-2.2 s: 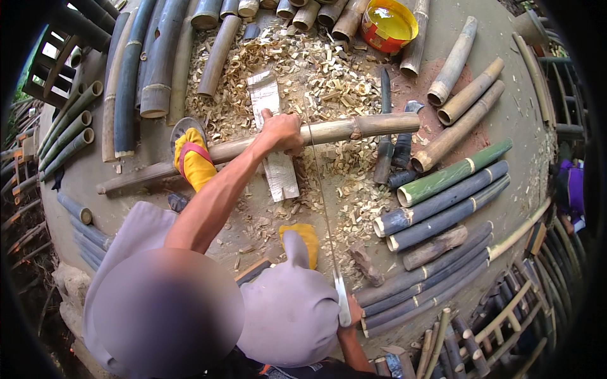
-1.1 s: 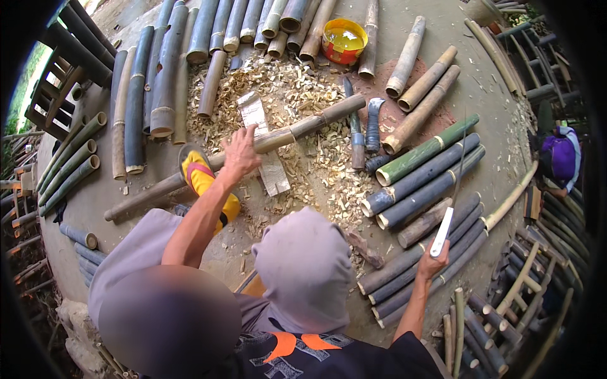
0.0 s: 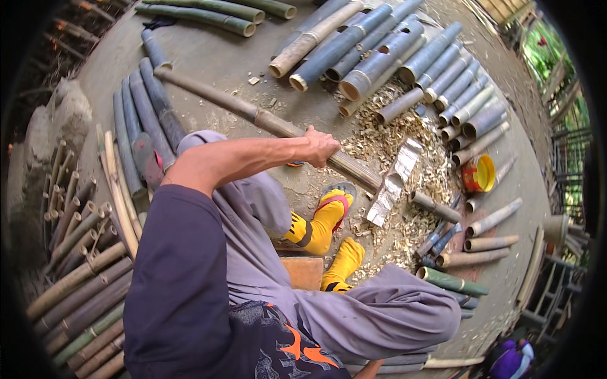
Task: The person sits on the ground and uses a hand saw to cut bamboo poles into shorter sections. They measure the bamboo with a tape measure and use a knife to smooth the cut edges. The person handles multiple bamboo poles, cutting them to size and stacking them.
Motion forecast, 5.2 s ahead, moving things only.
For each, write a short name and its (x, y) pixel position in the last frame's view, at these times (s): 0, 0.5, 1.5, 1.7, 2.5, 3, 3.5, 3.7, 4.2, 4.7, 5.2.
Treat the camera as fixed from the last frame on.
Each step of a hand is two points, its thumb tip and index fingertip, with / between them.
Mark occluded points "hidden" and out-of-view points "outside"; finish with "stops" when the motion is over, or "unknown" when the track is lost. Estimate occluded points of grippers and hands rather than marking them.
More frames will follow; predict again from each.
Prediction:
hand saw with white handle: hidden hidden hidden hidden (445, 313) (431, 323) stops
long brown bamboo pole: (270, 123) (175, 94) (161, 119) stops
pale notched wooden block: (395, 183) (395, 183) (395, 183) (395, 183) (395, 183) (395, 183) (395, 183) (395, 183) (388, 178) (369, 192) (391, 200)
small brown wood piece: (369, 304) (369, 304) (369, 304) (369, 304) (369, 304) (369, 304) (367, 299) (377, 287) (395, 243) (398, 201) (396, 214)
left hand: (315, 159)/(324, 153) (184, 106)/(196, 94) (182, 235)/(174, 221) (186, 238)/(176, 226) (308, 257)/(305, 235) (389, 314)/(397, 306) (247, 225)/(254, 218) (309, 191)/(321, 179) (368, 179)/(397, 175) (349, 204)/(369, 179) (386, 142)/(390, 129)
right hand: (401, 318)/(415, 314) (394, 295)/(410, 287) (389, 289)/(403, 276) (386, 292)/(401, 279) (348, 317)/(366, 310) (331, 328)/(349, 328) (352, 311)/(369, 307) (351, 305)/(361, 302) (373, 264)/(391, 260) (374, 222)/(388, 222) (417, 249)/(434, 244)

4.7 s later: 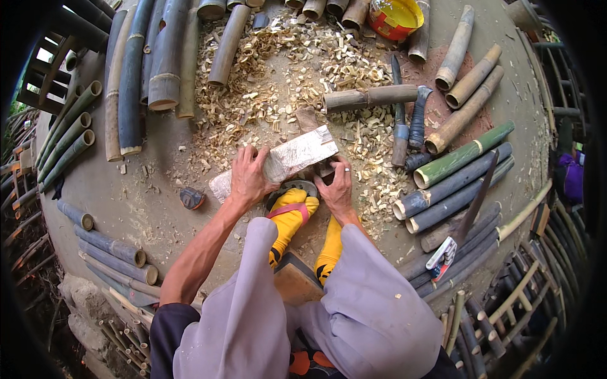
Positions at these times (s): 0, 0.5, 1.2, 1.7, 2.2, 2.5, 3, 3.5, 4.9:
short brown bamboo section: (371, 97) (371, 97) (362, 90) (328, 113) (274, 158) (265, 185) (266, 189) (272, 186) (255, 160)
pale notched wooden block: (277, 163) (306, 148) stops
small brown wood piece: (315, 140) (308, 121) stops
machete with grey handle: (399, 114) (399, 114) (388, 138) (507, 212) (550, 214) (306, 162) (302, 121) (371, 121) (365, 105)
left hand: (275, 186)/(269, 147) (243, 99)/(235, 84) (318, 105)/(317, 103) (341, 141)/(333, 106) (279, 175)/(273, 135) (269, 201)/(269, 167) (274, 205)/(272, 168) (276, 205)/(272, 170) (265, 182)/(237, 141)
right hand: (318, 175)/(331, 163) (392, 157)/(407, 138) (377, 174)/(389, 159) (462, 247)/(480, 239) (448, 268)/(474, 243) (310, 235)/(329, 212) (300, 209)/(322, 186) (308, 211)/(332, 195) (321, 206)/(342, 190)

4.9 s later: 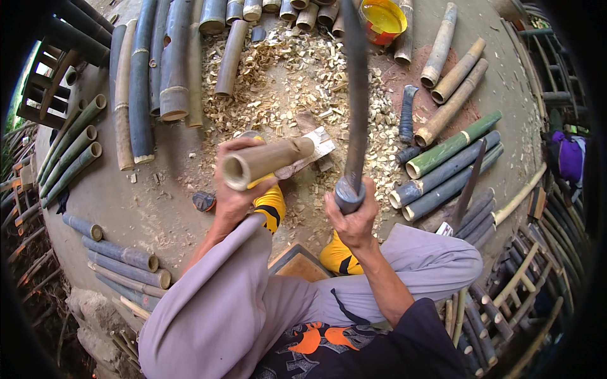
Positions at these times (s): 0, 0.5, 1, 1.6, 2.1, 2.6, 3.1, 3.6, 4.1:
short brown bamboo section: (269, 159) (265, 157) (260, 154) (255, 163) (255, 166) (250, 157) (254, 167) (255, 161) (260, 160)
machete with grey handle: (357, 109) (307, 133) (311, 134) (337, 112) (329, 154) (330, 108) (359, 110) (321, 144) (311, 134)
left hand: (277, 178)/(252, 144) (255, 174)/(244, 141) (242, 168)/(233, 134) (233, 185)/(219, 150) (228, 186)/(226, 151) (225, 167)/(212, 138) (225, 186)/(213, 152) (223, 188)/(209, 151) (228, 184)/(224, 154)
right hand: (325, 196)/(343, 181) (316, 181)/(328, 171) (316, 178)/(326, 168) (319, 180)/(332, 167) (315, 187)/(321, 177) (319, 177)/(337, 158) (319, 177)/(332, 166) (316, 174)/(328, 164) (326, 186)/(331, 174)

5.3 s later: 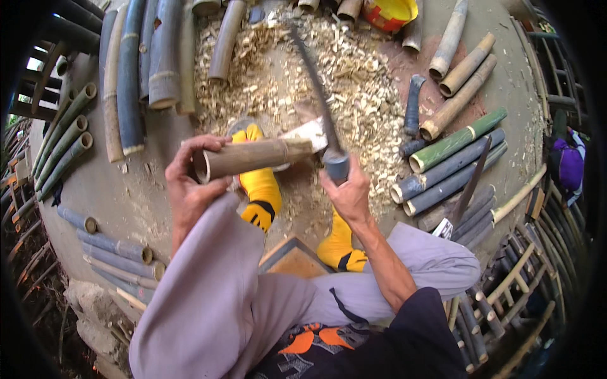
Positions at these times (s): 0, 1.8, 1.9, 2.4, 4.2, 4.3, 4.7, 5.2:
short brown bamboo section: (252, 156) (273, 171) (279, 171) (284, 105) (254, 148) (255, 146) (248, 145) (260, 145)
machete with grey handle: (320, 102) (352, 92) (309, 130) (312, 130) (334, 152) (317, 150) (364, 97) (338, 134)
left hand: (227, 180)/(219, 147) (238, 216)/(240, 213) (242, 210)/(245, 208) (298, 114)/(296, 112) (229, 144)/(215, 117) (233, 140)/(218, 114) (214, 127)/(200, 119) (237, 140)/(220, 125)
right hand: (323, 169)/(338, 155) (331, 174)/(338, 162) (330, 180)/(335, 169) (318, 188)/(324, 176) (318, 181)/(330, 170) (318, 182)/(329, 171) (320, 177)/(336, 164) (317, 172)/(330, 160)

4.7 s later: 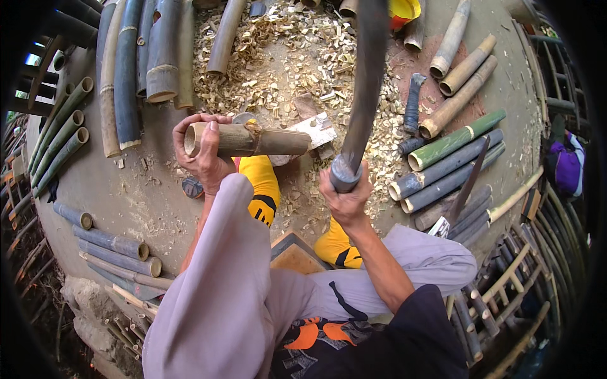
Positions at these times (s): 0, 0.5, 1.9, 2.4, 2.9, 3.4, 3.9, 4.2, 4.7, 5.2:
short brown bamboo section: (248, 141) (260, 141) (258, 136) (259, 142) (260, 135) (262, 141) (259, 149) (267, 149) (265, 148) (273, 151)
machete with grey handle: (365, 95) (337, 130) (328, 135) (313, 119) (310, 121) (311, 117) (317, 113) (309, 115) (336, 134) (309, 118)
left hand: (213, 122)/(199, 114) (236, 136)/(219, 120) (223, 116)/(207, 108) (227, 139)/(218, 119) (213, 125)/(207, 106) (225, 131)/(211, 124) (228, 151)/(218, 141) (240, 155)/(225, 129) (229, 151)/(222, 140) (234, 166)/(230, 158)

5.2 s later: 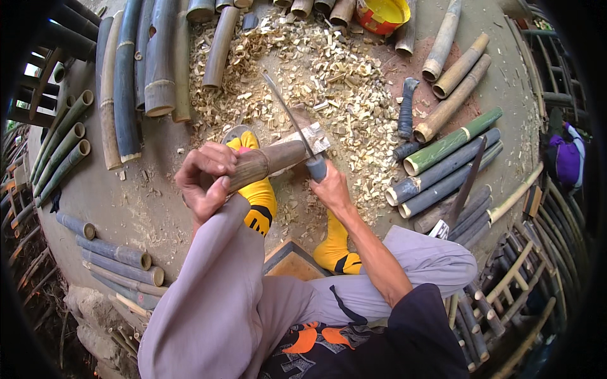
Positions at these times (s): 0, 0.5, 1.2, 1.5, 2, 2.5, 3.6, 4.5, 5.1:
short brown bamboo section: (259, 164) (260, 171) (256, 173) (269, 172) (276, 199) (282, 206) (282, 205) (274, 203) (273, 204)
machete with grey handle: (297, 128) (299, 130) (329, 106) (280, 159) (283, 198) (249, 206) (307, 208) (238, 230) (283, 216)
left hand: (223, 180)/(219, 173) (221, 204)/(222, 200) (235, 176)/(233, 167) (248, 171)/(261, 184) (253, 205)/(273, 212) (261, 213)/(285, 223) (261, 213)/(286, 223) (254, 206)/(282, 218) (254, 207)/(279, 219)
right hand: (315, 177)/(321, 167) (318, 182)/(320, 170) (324, 179)/(336, 167) (301, 226)/(311, 207) (301, 236)/(309, 217) (300, 249)/(307, 234) (313, 226)/(319, 214) (304, 235)/(311, 225) (304, 229)/(311, 220)

